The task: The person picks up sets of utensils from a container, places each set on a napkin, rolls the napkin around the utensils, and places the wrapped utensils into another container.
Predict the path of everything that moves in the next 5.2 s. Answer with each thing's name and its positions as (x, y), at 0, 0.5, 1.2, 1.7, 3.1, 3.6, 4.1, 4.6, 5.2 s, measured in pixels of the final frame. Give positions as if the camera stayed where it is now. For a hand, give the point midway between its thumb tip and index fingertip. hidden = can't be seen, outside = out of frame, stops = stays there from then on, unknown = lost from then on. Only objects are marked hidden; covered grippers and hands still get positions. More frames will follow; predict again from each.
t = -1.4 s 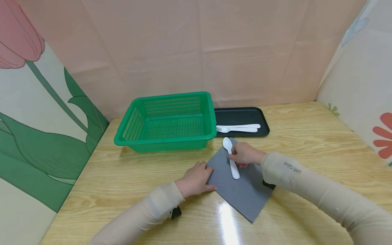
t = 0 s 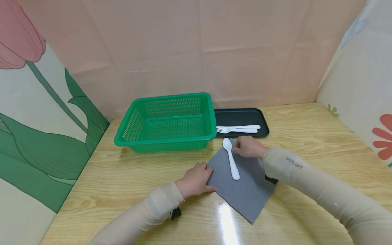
right hand: (243, 150) (246, 146) (248, 141) (250, 138) (252, 130) stops

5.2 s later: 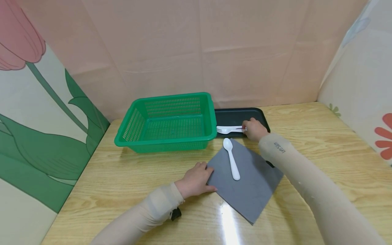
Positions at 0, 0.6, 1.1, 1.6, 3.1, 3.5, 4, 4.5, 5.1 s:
white plastic fork: (237, 131) (237, 130) (238, 130) (238, 129) (240, 126) stops
right hand: (251, 131) (252, 131) (252, 131) (252, 130) (255, 128) stops

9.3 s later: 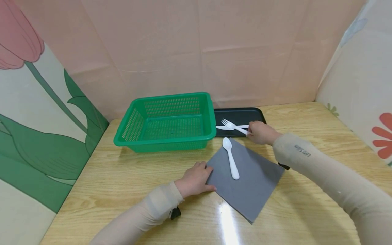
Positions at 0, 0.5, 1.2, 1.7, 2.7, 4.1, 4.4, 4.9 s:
white plastic fork: (241, 130) (242, 132) (243, 134) (243, 136) (242, 138) (241, 143) (241, 143) (241, 147)
right hand: (256, 135) (256, 137) (256, 140) (255, 141) (253, 144) (251, 150) (251, 151) (250, 155)

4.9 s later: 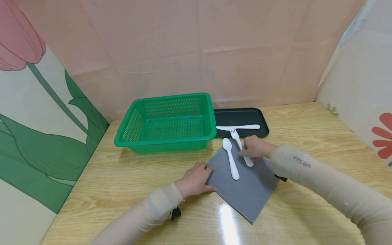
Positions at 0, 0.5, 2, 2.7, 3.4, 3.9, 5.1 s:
white plastic fork: (241, 147) (241, 148) (241, 154) (240, 155) (240, 156) stops
right hand: (250, 155) (250, 156) (250, 161) (250, 162) (248, 163) stops

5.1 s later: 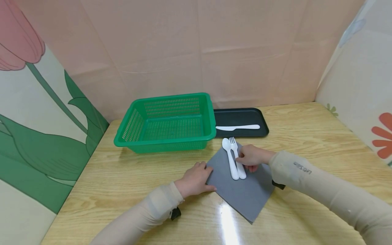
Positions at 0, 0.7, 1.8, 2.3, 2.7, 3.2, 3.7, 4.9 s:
right hand: (246, 163) (246, 162) (246, 159) (249, 153) (252, 146) (254, 141) (258, 135) (260, 128)

